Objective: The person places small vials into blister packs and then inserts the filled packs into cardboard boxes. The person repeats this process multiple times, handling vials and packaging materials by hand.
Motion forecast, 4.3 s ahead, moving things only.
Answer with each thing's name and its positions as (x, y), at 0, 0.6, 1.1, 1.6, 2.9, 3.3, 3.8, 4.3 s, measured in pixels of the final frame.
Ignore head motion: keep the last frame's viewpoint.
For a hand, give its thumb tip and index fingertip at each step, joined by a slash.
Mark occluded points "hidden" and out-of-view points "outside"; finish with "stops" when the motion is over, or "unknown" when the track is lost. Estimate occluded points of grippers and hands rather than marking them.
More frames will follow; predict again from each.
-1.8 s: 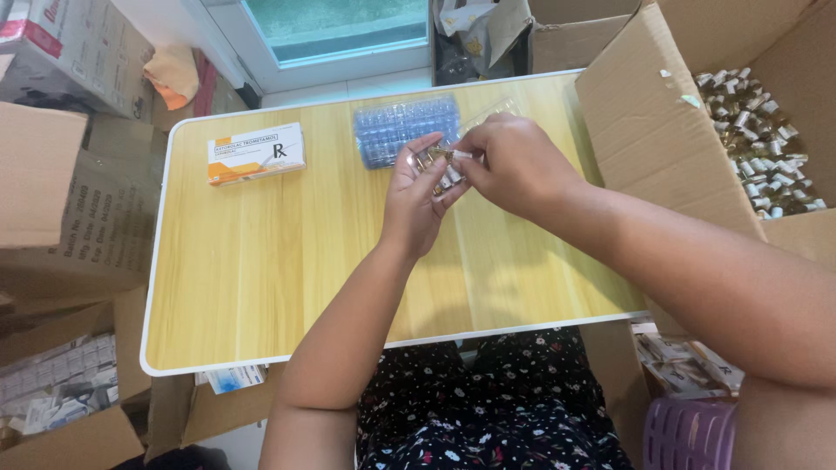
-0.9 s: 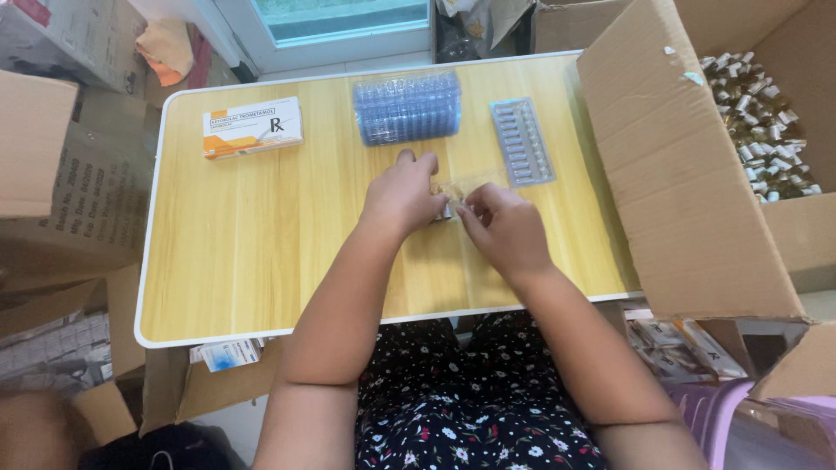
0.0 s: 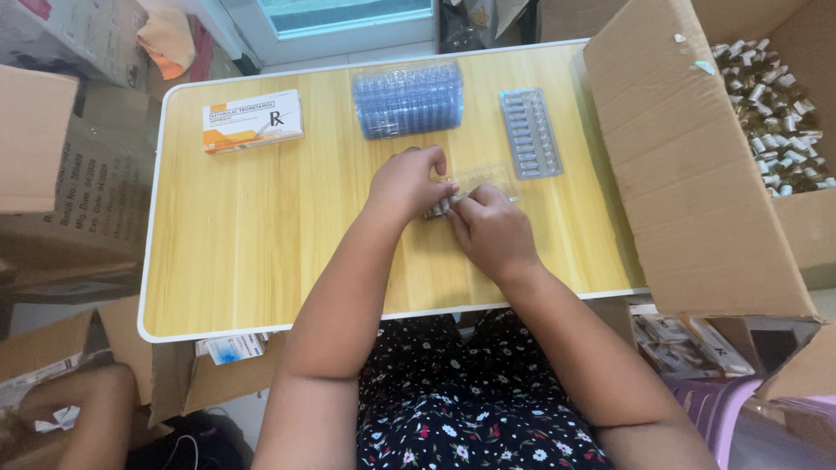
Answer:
clear plastic blister tray: (473, 185) (469, 183) (462, 185) (462, 185) (462, 185) (462, 185) (455, 196) (455, 200)
small amber vial with white label: hidden hidden hidden hidden hidden (431, 142) (469, 174) (468, 183)
left hand: (454, 189)/(435, 175) (476, 179)/(470, 152) outside (775, 64)/(793, 49) (518, 47)/(537, 27) (417, 130)/(423, 135) (445, 170)/(445, 172) (452, 180)/(451, 176)
right hand: (451, 211)/(458, 210) (622, 312)/(631, 303) outside (701, 122)/(688, 106) (555, 35)/(543, 32) (470, 110)/(444, 74) (469, 177)/(472, 160) (469, 185)/(470, 177)

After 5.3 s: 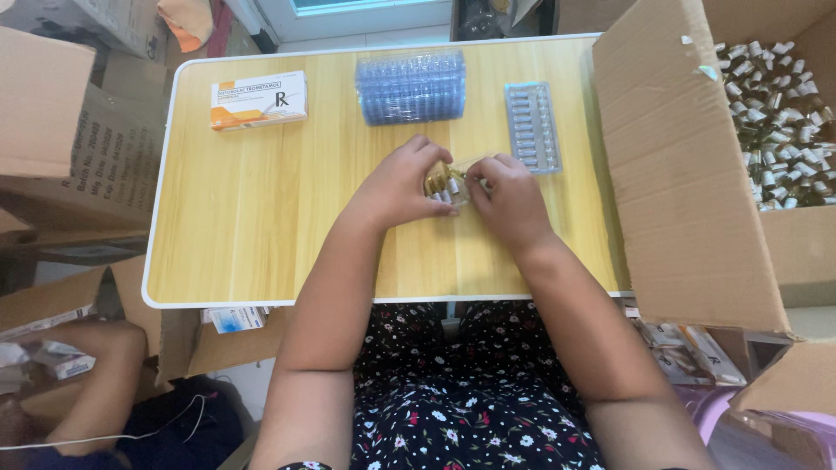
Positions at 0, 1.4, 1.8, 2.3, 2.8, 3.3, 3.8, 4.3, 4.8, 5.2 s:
clear plastic blister tray: (457, 185) (460, 169) (460, 170) (459, 168) (460, 168) (461, 166) (466, 173) (480, 169) (498, 151) (496, 149)
left hand: (449, 216)/(443, 167) (453, 190)/(450, 170) (453, 186)/(449, 166) (452, 185)/(449, 159) (453, 186)/(450, 161) (448, 184)/(451, 162) (448, 195)/(458, 147) (463, 193)/(472, 136) (457, 167)/(467, 132) (458, 171)/(468, 149)
right hand: (470, 182)/(471, 179) (467, 186)/(465, 183) (466, 187)/(461, 165) (466, 183)/(459, 170) (468, 183)/(460, 170) (467, 186)/(455, 178) (517, 141)/(502, 117) (783, 75)/(781, 23) (735, 138)/(717, 89) (728, 125)/(715, 114)

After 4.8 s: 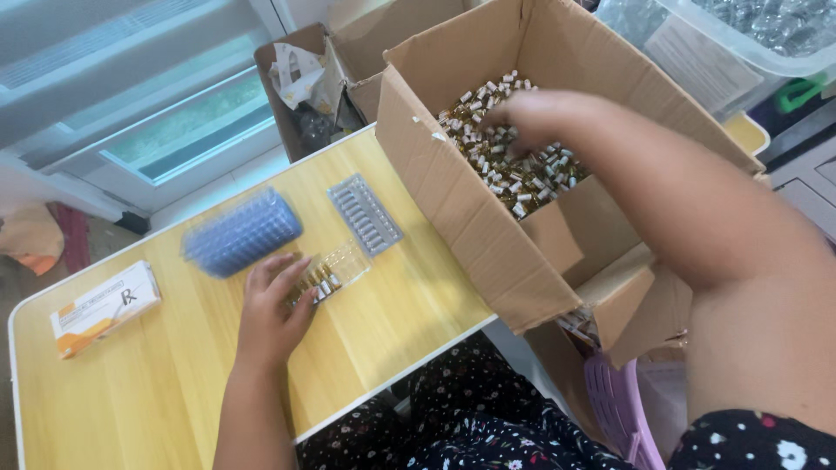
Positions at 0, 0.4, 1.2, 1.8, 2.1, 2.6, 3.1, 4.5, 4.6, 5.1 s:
clear plastic blister tray: (328, 274) (323, 276) (303, 311) (303, 311) (303, 311) (299, 304) (281, 301) stops
handful of small amber vials: hidden hidden hidden (296, 307) (265, 303) hidden hidden hidden hidden hidden
small amber vial with white label: hidden hidden hidden hidden (304, 249) (324, 278) (302, 282) (294, 257) (316, 256) (305, 285)
left hand: (313, 292)/(305, 260) (315, 296)/(312, 275) (265, 281)/(272, 265) (257, 274)/(291, 261) (259, 276)/(269, 286) (284, 303)/(268, 293) (266, 304)/(249, 294) (237, 284)/(239, 289) (273, 297)/(247, 290) (293, 320)/(255, 292)
right hand: (516, 160)/(484, 132) (505, 154)/(493, 150) unknown

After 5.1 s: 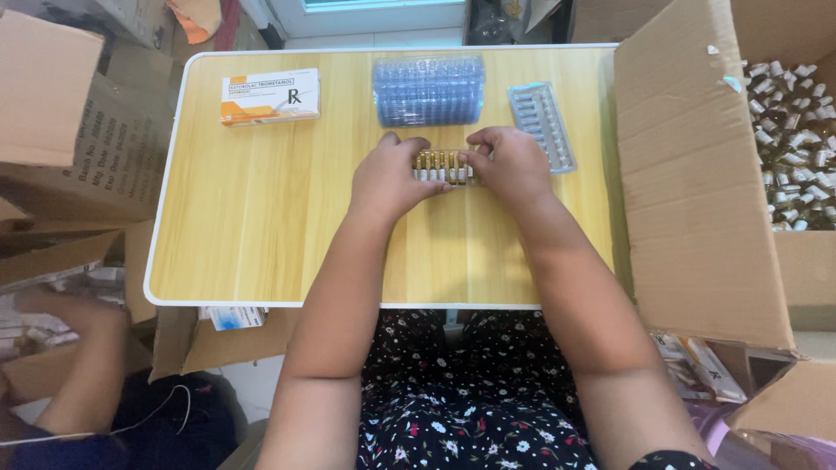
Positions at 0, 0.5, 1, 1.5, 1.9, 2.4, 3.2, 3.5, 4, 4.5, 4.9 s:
left hand: (446, 191)/(426, 146) (446, 193)/(423, 148) (444, 192)/(422, 148) (442, 192)/(422, 149) (375, 111)/(440, 131) (394, 119)/(441, 133) (438, 195)/(421, 144) (438, 192)/(417, 146) (402, 127)/(408, 106) (449, 169)/(434, 132) (441, 191)/(452, 171)
right hand: (460, 155)/(472, 138) (462, 162)/(476, 157) (466, 168)/(468, 157) (466, 179)/(469, 154) (465, 157)/(465, 143) (466, 148)/(466, 132) (473, 166)/(479, 145) (471, 160)/(481, 152) (452, 160)/(459, 145) (485, 131)/(486, 98) (486, 156)/(491, 150)

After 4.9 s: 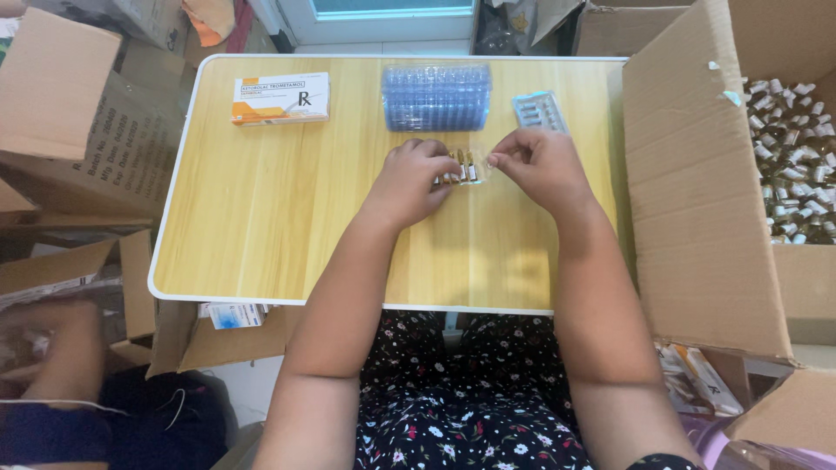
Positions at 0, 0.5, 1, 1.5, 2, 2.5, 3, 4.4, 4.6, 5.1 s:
clear plastic blister tray: (460, 166) (461, 166) (461, 166) (461, 167) (462, 168) (458, 176) (451, 166) (440, 165) stops
purple plastic basket: (725, 446) (725, 446) (725, 446) (725, 446) (725, 446) (725, 446) (725, 446) (725, 446) (725, 446) outside
left hand: (446, 191)/(458, 172) (446, 195)/(471, 180) (445, 196)/(470, 181) (443, 197)/(470, 184) (443, 199)/(469, 188) (441, 204)/(464, 173) (436, 197)/(439, 140) (684, 442)/(701, 434) outside/(714, 438) outside/(745, 460)
right hand: (492, 159)/(497, 153) (480, 164)/(486, 146) (479, 160)/(488, 154) (485, 173)/(490, 164) (484, 174)/(490, 152) (485, 174)/(493, 148) (475, 173)/(481, 142) outside outside outside

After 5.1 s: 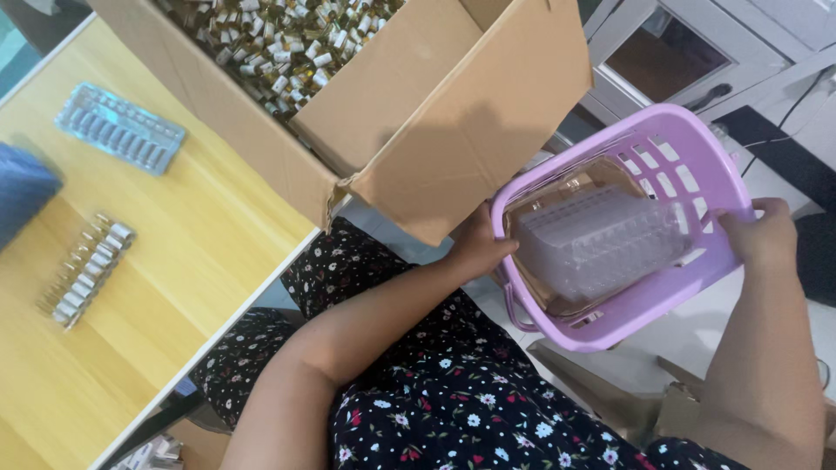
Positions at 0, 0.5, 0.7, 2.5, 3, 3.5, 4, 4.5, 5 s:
clear plastic blister tray: (85, 270) (85, 270) (85, 270) (85, 270) (85, 270) (85, 270) (85, 270) (85, 270) (67, 274)
purple plastic basket: (619, 228) (591, 179) (578, 180) (444, 201) stops
white and orange medicine carton: hidden hidden hidden hidden (66, 294) outside outside outside outside
left hand: (513, 243)/(500, 222) (465, 192)/(462, 161) (455, 184)/(452, 150) (371, 362)/(382, 315) (74, 383)/(21, 352) outside outside outside outside
right hand: (727, 215)/(758, 207) (689, 142)/(699, 124) (670, 131)/(678, 108) (577, 144)/(610, 116) (107, 339)/(86, 292) outside outside outside (48, 333)/outside

